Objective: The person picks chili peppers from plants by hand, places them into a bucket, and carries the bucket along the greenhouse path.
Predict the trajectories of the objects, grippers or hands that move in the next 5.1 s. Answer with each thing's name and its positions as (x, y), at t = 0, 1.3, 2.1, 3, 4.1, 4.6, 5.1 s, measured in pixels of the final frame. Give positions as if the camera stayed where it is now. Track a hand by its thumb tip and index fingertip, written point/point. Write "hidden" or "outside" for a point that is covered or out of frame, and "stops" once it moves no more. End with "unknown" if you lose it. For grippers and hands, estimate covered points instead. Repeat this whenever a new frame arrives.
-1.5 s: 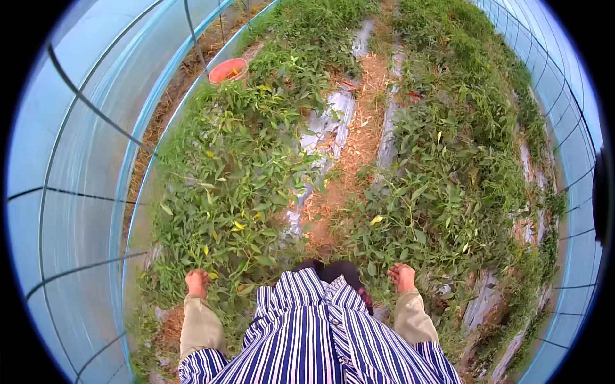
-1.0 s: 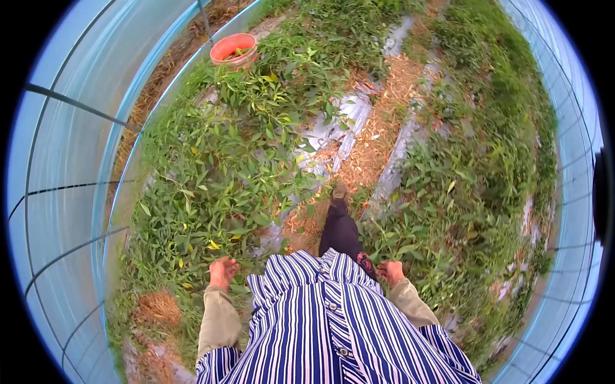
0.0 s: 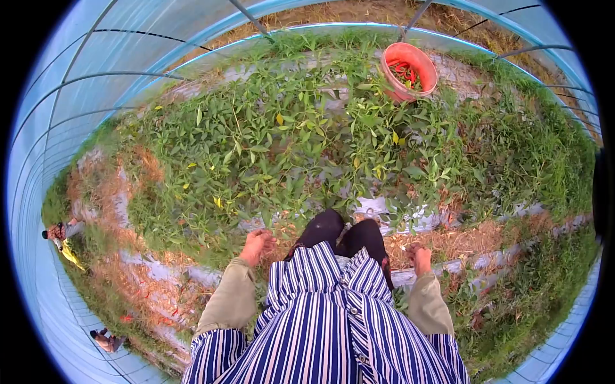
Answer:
pink plastic bucket of chili peppers: (407, 72) (411, 68) (406, 78) (400, 81) (269, 241) (199, 306) (168, 309)
left hand: (268, 233)/(269, 232) (311, 263)/(307, 265) (332, 263)/(333, 265) (322, 273)/(323, 273) (254, 292)/(262, 287) (218, 326)/(221, 323) (182, 332)/(186, 329)
right hand: (413, 248)/(411, 244) (425, 89)/(426, 90) (414, 101)/(410, 103) (414, 95)/(411, 100) (296, 253)/(299, 251) (219, 298)/(224, 296) (221, 220)/(228, 219)

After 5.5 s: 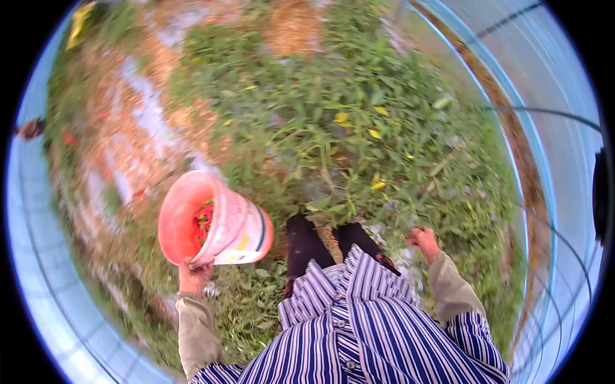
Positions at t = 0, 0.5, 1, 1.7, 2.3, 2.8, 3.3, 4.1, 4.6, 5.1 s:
pink plastic bucket of chili peppers: (213, 223) (226, 167) (241, 189) stops
left hand: (191, 256)/(202, 256) (233, 185)/(240, 182) (253, 213)/(256, 216) (405, 129)/(404, 125) (446, 131)/(448, 128) (399, 143)/(399, 144) stops
right hand: (414, 230)/(411, 231) (407, 295)/(404, 297) (421, 232)/(421, 235) (446, 112)/(450, 109) (427, 163)/(430, 148) (410, 171)/(410, 164) (433, 160)/(432, 161) (423, 196)/(422, 193) (422, 199)/(423, 200) (419, 186)/(418, 190)

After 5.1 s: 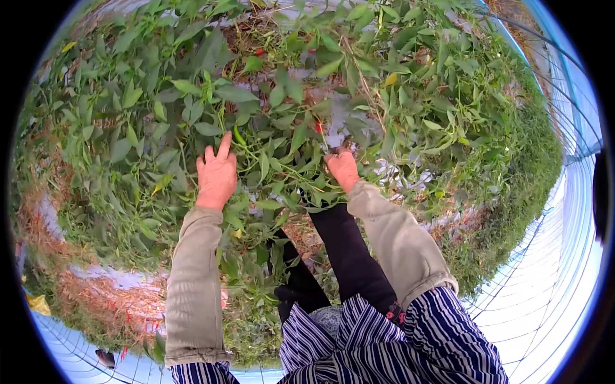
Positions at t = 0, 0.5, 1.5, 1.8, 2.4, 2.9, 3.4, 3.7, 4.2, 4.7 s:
pepper branch with a red chili: (312, 158) (329, 163) (241, 274) (224, 311) (230, 326) (220, 344) (224, 336) (233, 348) (264, 381) (253, 330)
left hand: (228, 172)/(228, 164) (227, 176)/(228, 168) (235, 276)/(237, 267) (226, 307)/(227, 301) (225, 328)/(235, 335) (213, 344)/(223, 355) (218, 340)/(228, 352) (227, 346)/(233, 355) outside (255, 348)/(257, 350)
right hand: (326, 154)/(332, 153) (334, 157)/(334, 158) (265, 294)/(263, 281) (235, 318)/(227, 312) (250, 335)/(251, 331) (233, 335)/(225, 327) (232, 323)/(224, 317) (246, 351)/(250, 347) outside (262, 339)/(242, 321)

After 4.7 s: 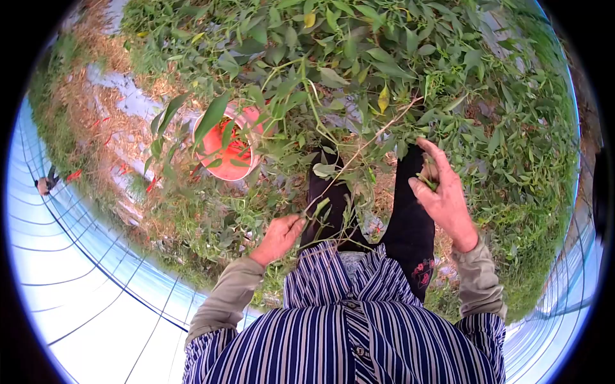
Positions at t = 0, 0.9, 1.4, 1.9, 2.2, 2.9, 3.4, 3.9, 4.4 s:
pepper branch with a red chili: (327, 197) (324, 180) (413, 142) (411, 134) (410, 130) (410, 128) hidden hidden hidden
small orange-red chili pepper: hidden hidden hidden hidden hidden hidden (434, 87) (436, 99) (436, 114)
left hand: (304, 223)/(296, 230) (294, 219)/(291, 214) (421, 158)/(432, 146) (475, 109)/(475, 106) (456, 102)/(457, 96) (444, 95)/(442, 87) (428, 91)/(432, 82) (432, 100)/(432, 90) (418, 105)/(428, 94)
right hand: (415, 183)/(418, 145) (387, 126)/(395, 117) (370, 163)/(371, 162) (392, 155)/(393, 143) (400, 149)/(402, 142) (400, 147)/(401, 145) (481, 141)/(482, 143) (452, 99)/(448, 101) (455, 119)/(462, 113)

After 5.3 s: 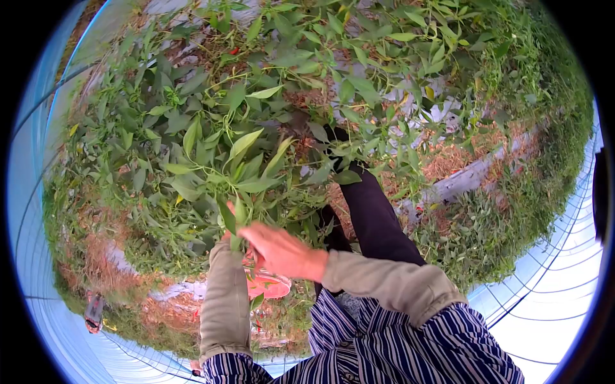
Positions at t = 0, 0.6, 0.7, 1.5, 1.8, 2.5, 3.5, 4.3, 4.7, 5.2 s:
small orange-red chili pepper: (256, 255) (260, 85) (237, 86) (233, 147) (233, 176) (225, 140) (214, 136) (235, 130) (244, 128) hidden
green chili pepper: hidden hidden hidden (206, 146) (206, 146) hidden hidden (179, 215) (223, 151) (254, 115)
left hand: (259, 208)/(253, 196) (253, 225)/(250, 214) (253, 228)/(250, 216) (196, 176)/(194, 162) (202, 174)/(193, 155) (198, 160)/(193, 155) (196, 146)/(200, 143) (201, 164)/(205, 172) (196, 170)/(202, 172) (201, 176)/(203, 177)
right hand: (257, 251)/(246, 234) (263, 83)/(254, 75) (244, 80)/(237, 71) (205, 184)/(204, 150) (231, 176)/(220, 157) (214, 141)/(215, 137) (204, 132)/(204, 129) (160, 184)/(159, 168) (241, 127)/(248, 130) (233, 126)/(235, 125)

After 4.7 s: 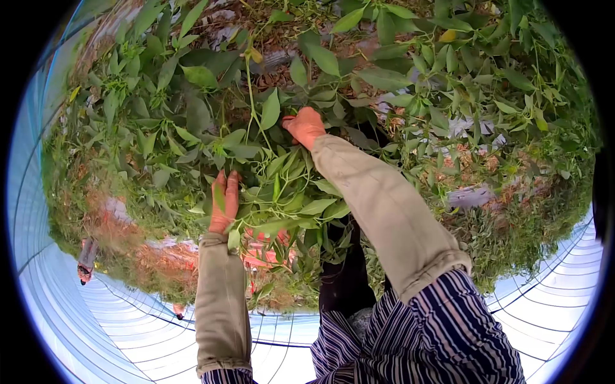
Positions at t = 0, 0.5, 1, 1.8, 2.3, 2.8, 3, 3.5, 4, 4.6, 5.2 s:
small orange-red chili pepper: (287, 119) hidden hidden hidden (395, 195) (321, 240) (299, 254) (288, 352) (280, 379) outside hidden
green chili pepper: (284, 187) (313, 123) hidden hidden (424, 154) (311, 227) (294, 239) (285, 332) outside (243, 365) (251, 334)
long red chili pepper: hidden (288, 119) (288, 119) (302, 97) (296, 136) (286, 245) (280, 246) (250, 355) outside (234, 371) (241, 338)
left hand: (232, 173)/(237, 173) (235, 176)/(236, 174) (259, 129)/(252, 116) (283, 103)/(276, 103) (274, 173)/(276, 155) (292, 255)/(287, 237) (289, 264)/(279, 243) (283, 337)/(271, 321) (271, 370)/(260, 366) (284, 321)/(279, 318) (264, 352)/(250, 333)
right hand: (288, 123)/(295, 127) (289, 138)/(292, 137) (242, 188)/(242, 172) (262, 220)/(263, 203) (406, 142)/(404, 145) (298, 251)/(290, 236) (277, 266)/(275, 251) (258, 349)/(258, 337) outside (246, 370)/(251, 369) (251, 344)/(252, 328)

